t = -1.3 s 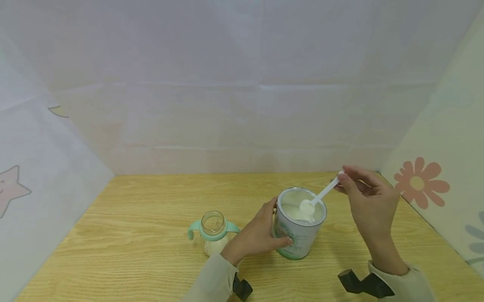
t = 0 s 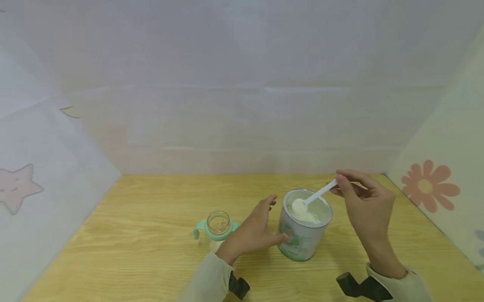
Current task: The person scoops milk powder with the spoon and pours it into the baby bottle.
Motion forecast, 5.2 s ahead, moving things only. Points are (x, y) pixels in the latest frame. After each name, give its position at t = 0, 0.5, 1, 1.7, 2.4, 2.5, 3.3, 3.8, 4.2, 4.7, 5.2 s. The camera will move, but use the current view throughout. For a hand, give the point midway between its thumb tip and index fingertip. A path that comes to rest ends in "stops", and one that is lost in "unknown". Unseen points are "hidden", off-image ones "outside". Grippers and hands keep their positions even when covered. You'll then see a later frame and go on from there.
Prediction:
white plastic measuring spoon: (315, 196) (302, 197) (293, 198) (277, 198) (262, 197) (258, 197) (238, 203) (231, 208) (230, 211) (229, 218) (227, 224)
left hand: (288, 216) (279, 215) (270, 210) (245, 206) (227, 213) (226, 214) (226, 220) (227, 223) (230, 226) stops
right hand: (344, 176) (330, 176) (320, 177) (303, 176) (285, 175) (281, 177) (258, 184) (250, 193) (248, 201) (248, 212) (248, 225)

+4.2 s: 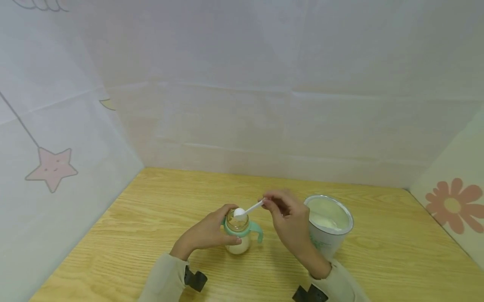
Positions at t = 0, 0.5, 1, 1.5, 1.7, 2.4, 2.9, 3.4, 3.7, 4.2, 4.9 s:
white plastic measuring spoon: (250, 209) (249, 216) (246, 221) (246, 221) (245, 223) (251, 213) (268, 207) (290, 205) (308, 202) (329, 203) (333, 211)
left hand: (246, 224) (247, 226) (247, 227) (246, 226) (246, 226) (246, 219) (254, 216) (269, 215) (275, 215) (292, 219) (308, 223)
right hand: (267, 201) (267, 212) (267, 224) (267, 230) (266, 230) (272, 216) (292, 209) (319, 208) (338, 204) (358, 206) (350, 211)

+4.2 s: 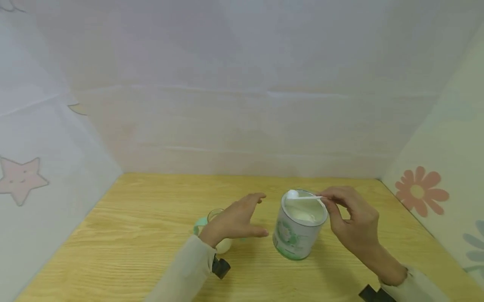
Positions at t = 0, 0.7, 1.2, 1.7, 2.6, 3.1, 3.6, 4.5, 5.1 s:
white plastic measuring spoon: (304, 197) (308, 204) (308, 208) (304, 207) (297, 209) (297, 213) (298, 213) (308, 204) (309, 202)
left hand: (272, 215) (288, 218) (293, 222) stops
right hand: (330, 198) (324, 204) (318, 202) (312, 202) (306, 207) (303, 211) (303, 208) (314, 191) (316, 183)

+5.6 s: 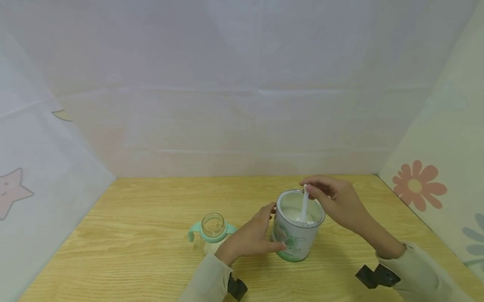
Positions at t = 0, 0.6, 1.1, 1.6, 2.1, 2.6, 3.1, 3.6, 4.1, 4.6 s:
white plastic measuring spoon: (305, 205) (309, 201) (313, 192) (309, 193) (303, 195) (294, 196) (287, 194) (272, 196) (258, 198) (249, 198)
right hand: (311, 188) (317, 178) (319, 167) (319, 168) (314, 168) (305, 169) (296, 168) (283, 168) (268, 170) (259, 171)

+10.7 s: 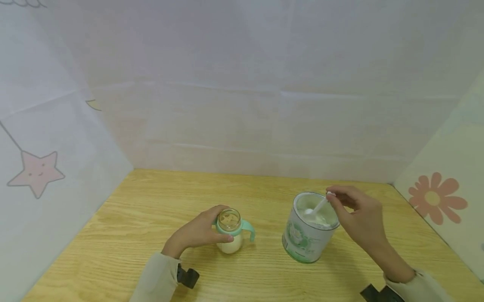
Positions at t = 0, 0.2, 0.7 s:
right hand: (334, 196) (330, 200) (323, 200)

